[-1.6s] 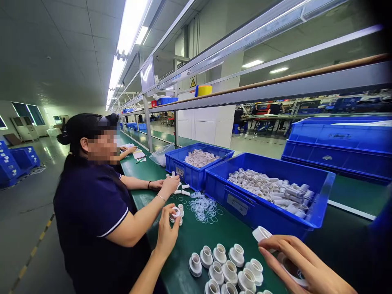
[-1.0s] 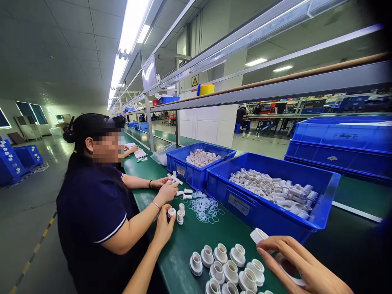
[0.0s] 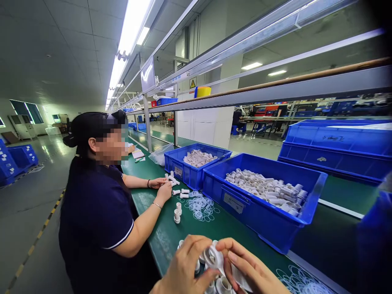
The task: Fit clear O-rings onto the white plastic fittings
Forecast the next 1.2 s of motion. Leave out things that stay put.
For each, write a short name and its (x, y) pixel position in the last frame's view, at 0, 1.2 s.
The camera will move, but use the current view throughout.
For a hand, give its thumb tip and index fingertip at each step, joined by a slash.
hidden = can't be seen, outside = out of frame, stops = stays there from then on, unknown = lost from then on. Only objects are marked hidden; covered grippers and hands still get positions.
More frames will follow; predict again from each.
white plastic fitting: (213, 256) (180, 227)
white plastic fitting: (241, 277) (202, 210)
left hand: (212, 266)/(212, 241) (175, 219)/(180, 217)
right hand: (226, 246)/(215, 252) (200, 207)/(200, 215)

